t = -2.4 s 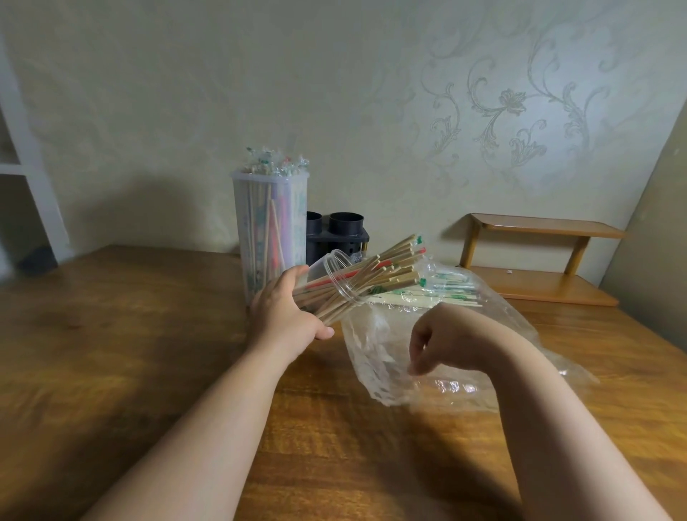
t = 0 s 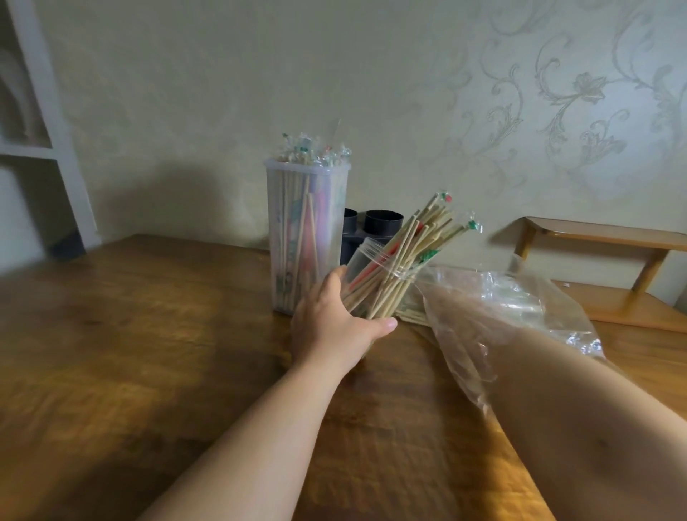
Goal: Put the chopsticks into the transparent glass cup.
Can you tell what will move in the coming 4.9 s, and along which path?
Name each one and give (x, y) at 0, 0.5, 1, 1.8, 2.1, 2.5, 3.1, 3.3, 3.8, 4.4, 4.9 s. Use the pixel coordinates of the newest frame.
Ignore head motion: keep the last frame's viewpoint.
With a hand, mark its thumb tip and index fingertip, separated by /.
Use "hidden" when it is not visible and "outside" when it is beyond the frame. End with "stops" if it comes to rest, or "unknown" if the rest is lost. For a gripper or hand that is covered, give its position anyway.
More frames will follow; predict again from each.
clear plastic bag of chopsticks: hidden hidden (525, 372) (507, 376) (509, 383) (507, 376) (505, 384) (503, 385) (502, 383) (509, 387) (511, 386)
bunch of green-printed wrapped chopsticks: hidden hidden hidden hidden hidden hidden hidden hidden hidden (522, 387) (567, 384)
left hand: (393, 315)/(341, 260) (394, 317)/(340, 261) (391, 331)/(338, 270) (385, 329)/(330, 270) stops

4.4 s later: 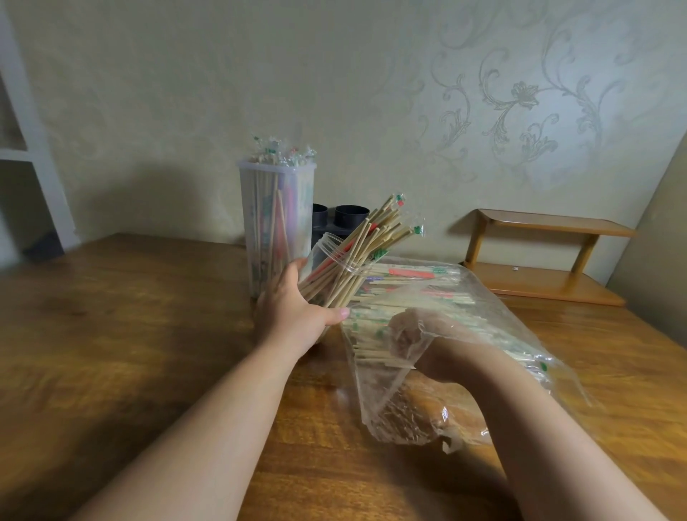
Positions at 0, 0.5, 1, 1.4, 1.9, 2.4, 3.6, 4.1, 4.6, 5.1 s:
bunch of green-printed wrapped chopsticks: (456, 346) (486, 338) (500, 303) (469, 254) (477, 264) (449, 249) (372, 265) (361, 266) hidden hidden
left hand: (347, 309)/(302, 255) (348, 307)/(301, 255) (346, 317)/(307, 262) (335, 314)/(296, 252) (315, 314)/(301, 250) (311, 312)/(299, 248) (320, 320)/(311, 250) (317, 318)/(303, 249) (326, 316)/(295, 249) (325, 316)/(293, 249)
right hand: (401, 339)/(396, 353) (395, 329)/(397, 331) (409, 305)/(432, 305) (402, 261)/(428, 256) (468, 225)/(456, 246) (466, 226)/(438, 240) (431, 242)/(414, 230) (427, 236)/(424, 224) (410, 290)/(407, 305) (405, 366)/(395, 375)

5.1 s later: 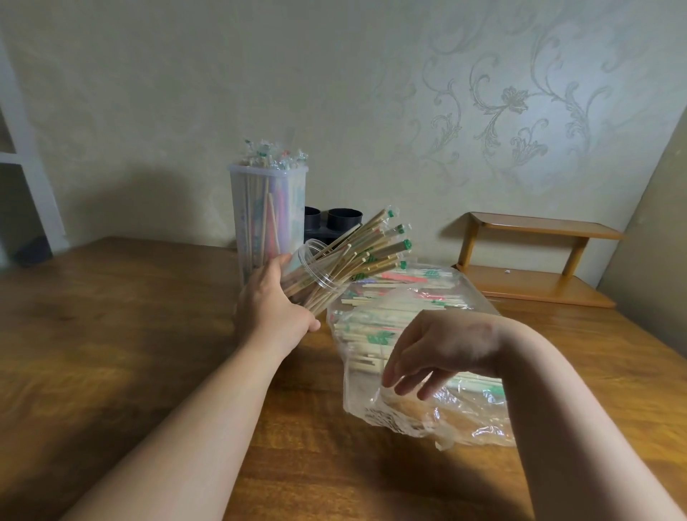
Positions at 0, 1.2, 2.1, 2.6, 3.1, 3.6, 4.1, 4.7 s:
clear plastic bag of chopsticks: (427, 352) (427, 347) (429, 347) (430, 345) (425, 343) (412, 337) (428, 359) (428, 359)
bunch of green-tipped wrapped chopsticks: hidden (457, 364) (464, 381) (479, 400) (475, 367) (458, 291) (447, 274) (453, 266)
right hand: (395, 369)/(385, 378) (400, 367)/(385, 355) (396, 375)/(398, 365) (390, 380)/(405, 375) (388, 347)/(385, 343) (403, 306)/(420, 307) (391, 251)/(413, 290) (415, 232)/(429, 256)

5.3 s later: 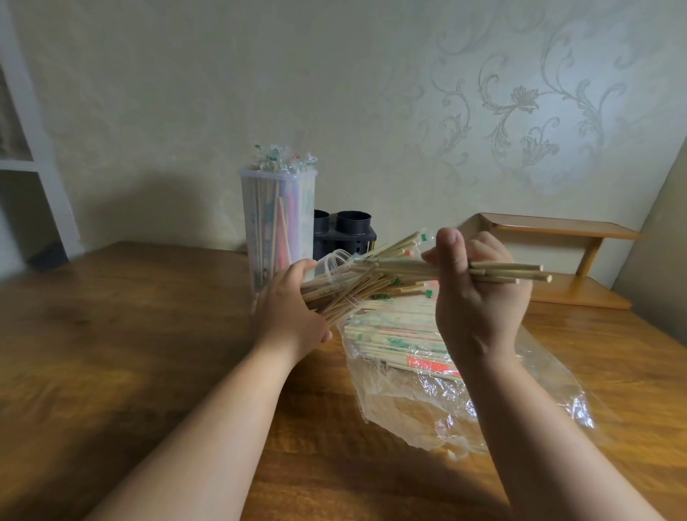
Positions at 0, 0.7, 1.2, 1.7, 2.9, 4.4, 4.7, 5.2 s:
clear plastic bag of chopsticks: (442, 365) (442, 365) (442, 365) (442, 365) (435, 349) (446, 344) stops
bunch of green-tipped wrapped chopsticks: (451, 271) (399, 272) (372, 276) (363, 282) hidden hidden hidden hidden
right hand: (454, 225)/(427, 252) (412, 246)/(437, 254) (434, 245)/(409, 243) (404, 253)/(390, 242) (353, 370)/(336, 353) (406, 352)/(393, 338) (409, 352)/(402, 347) (401, 358)/(405, 361)

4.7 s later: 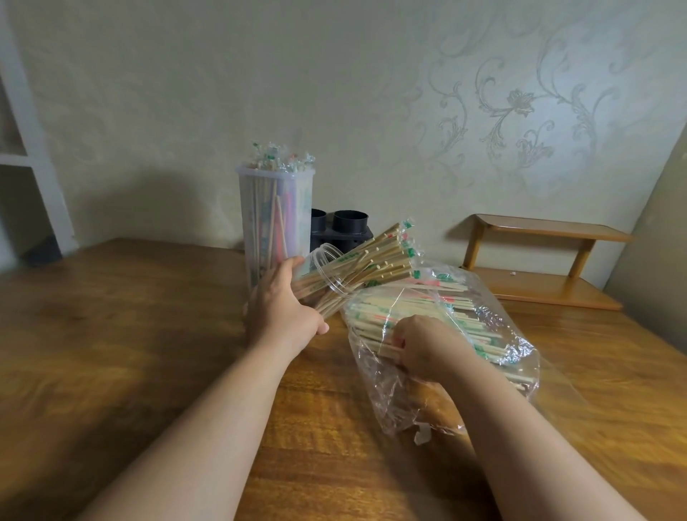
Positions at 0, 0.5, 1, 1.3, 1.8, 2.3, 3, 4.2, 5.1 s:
clear plastic bag of chopsticks: (440, 344) (442, 345) (433, 337) (431, 337) (426, 342) (430, 351) stops
bunch of red-printed wrapped chopsticks: hidden hidden (486, 347) (513, 355) (484, 285) (457, 269) (454, 251) (362, 267) (344, 254)
left hand: (326, 323)/(300, 255) (327, 324)/(301, 255) (325, 321)/(299, 254) (325, 321)/(298, 255) (324, 321)/(300, 253) (323, 321)/(301, 253) (324, 323)/(308, 254) (327, 328)/(314, 257) (325, 314)/(297, 250)
right hand: (404, 350)/(398, 345) (396, 356)/(400, 359) (408, 330)/(409, 335) (407, 329)/(416, 327) (410, 286)/(432, 293) (419, 243)/(429, 275) (480, 228)/(441, 243) (416, 248)/(409, 224) (428, 280)/(422, 292)

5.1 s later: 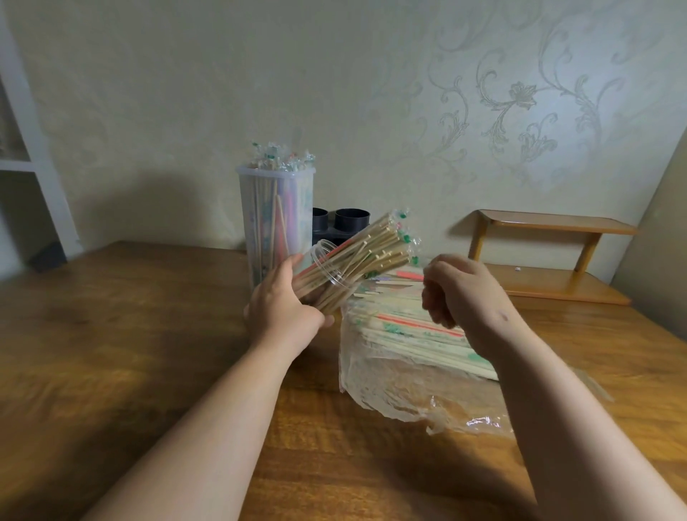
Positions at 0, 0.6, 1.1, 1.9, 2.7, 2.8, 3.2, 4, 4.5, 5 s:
clear plastic bag of chopsticks: (434, 349) (438, 346) (439, 343) (441, 340) (442, 339) (442, 339) (442, 340) (444, 338) (442, 336) (431, 339)
bunch of bamboo chopsticks in green and clear wrappers: hidden hidden hidden hidden hidden hidden hidden (456, 337) (496, 350) (472, 276)
right hand: (431, 277)/(425, 290) (402, 363)/(391, 366) (361, 378)/(408, 411) (415, 356)/(408, 348) (412, 340)/(408, 347) (413, 343)/(406, 350) (415, 344)/(415, 346) (416, 329)/(413, 333) (386, 327)/(413, 344) (411, 285)/(438, 292)

